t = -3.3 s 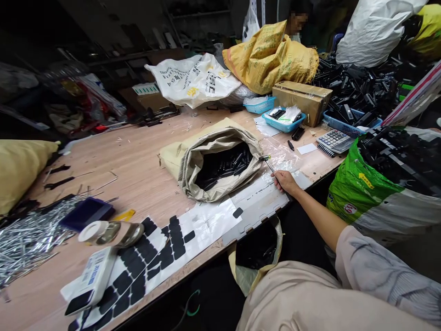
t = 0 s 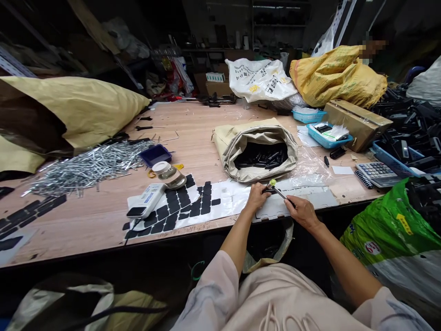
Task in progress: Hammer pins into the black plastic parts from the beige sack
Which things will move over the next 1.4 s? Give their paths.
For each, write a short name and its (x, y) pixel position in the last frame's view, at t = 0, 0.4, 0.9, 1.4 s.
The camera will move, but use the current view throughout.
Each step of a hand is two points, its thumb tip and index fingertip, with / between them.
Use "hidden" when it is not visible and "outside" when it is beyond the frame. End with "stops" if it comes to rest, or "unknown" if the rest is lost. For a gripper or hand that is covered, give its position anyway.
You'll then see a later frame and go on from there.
small hammer: (280, 193) (294, 176) stops
black plastic part: (269, 190) (271, 191) (280, 237) hidden
left hand: (269, 193)/(271, 192) (270, 193)/(271, 191) (277, 241)/(279, 234) (270, 164)/(272, 163)
right hand: (287, 201)/(284, 200) (296, 180)/(294, 185) stops

